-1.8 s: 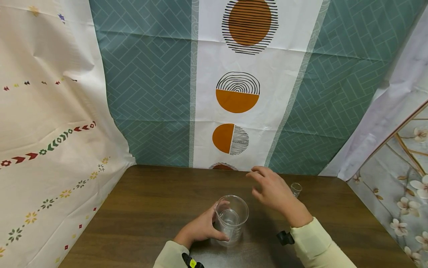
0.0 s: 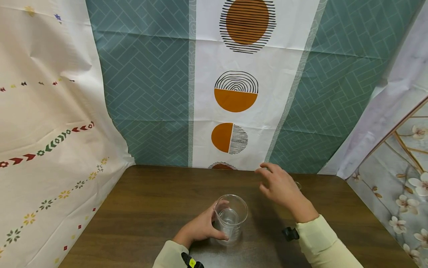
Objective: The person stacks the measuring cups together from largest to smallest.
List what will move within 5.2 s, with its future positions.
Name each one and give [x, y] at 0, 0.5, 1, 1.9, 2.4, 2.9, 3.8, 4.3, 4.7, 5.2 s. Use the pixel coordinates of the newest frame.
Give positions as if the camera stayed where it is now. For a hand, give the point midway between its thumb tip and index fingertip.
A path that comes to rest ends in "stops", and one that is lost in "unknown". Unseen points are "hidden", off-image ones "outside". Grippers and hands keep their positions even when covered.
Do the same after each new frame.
right hand: [257, 178] [259, 177] [261, 178] [266, 178] [269, 178] [271, 178] [276, 179] [279, 179] [281, 179] [285, 179]

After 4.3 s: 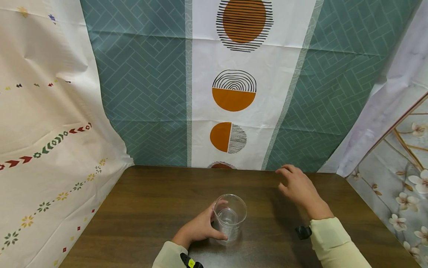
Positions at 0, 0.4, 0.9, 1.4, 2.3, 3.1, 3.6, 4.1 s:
right hand: [278, 178] [281, 178] [284, 178] [286, 178] [288, 179] stops

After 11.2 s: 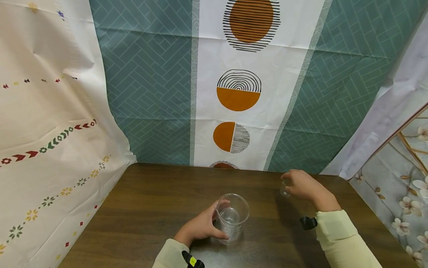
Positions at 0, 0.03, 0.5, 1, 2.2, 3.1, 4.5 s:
small clear measuring cup: [286, 188] [286, 188] [284, 190] [281, 191] [274, 193] [269, 194] [256, 196]
right hand: [282, 185] [282, 185] [280, 187] [277, 188] [270, 191] [266, 191] [253, 193]

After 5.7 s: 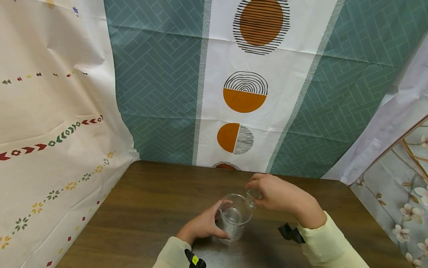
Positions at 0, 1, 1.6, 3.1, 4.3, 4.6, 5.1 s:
small clear measuring cup: [253, 198] [248, 199] [245, 201] [238, 206] [234, 210] [233, 212] [231, 214]
right hand: [249, 197] [244, 199] [241, 200] [235, 203] [230, 207] [228, 209] [227, 214]

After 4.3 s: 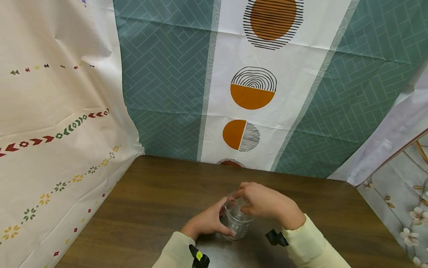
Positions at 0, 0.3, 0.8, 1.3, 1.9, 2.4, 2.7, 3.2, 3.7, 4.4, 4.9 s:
small clear measuring cup: [239, 208] [238, 210] [236, 212] [235, 213] [235, 214] stops
right hand: [235, 206] [234, 207] [232, 212] stops

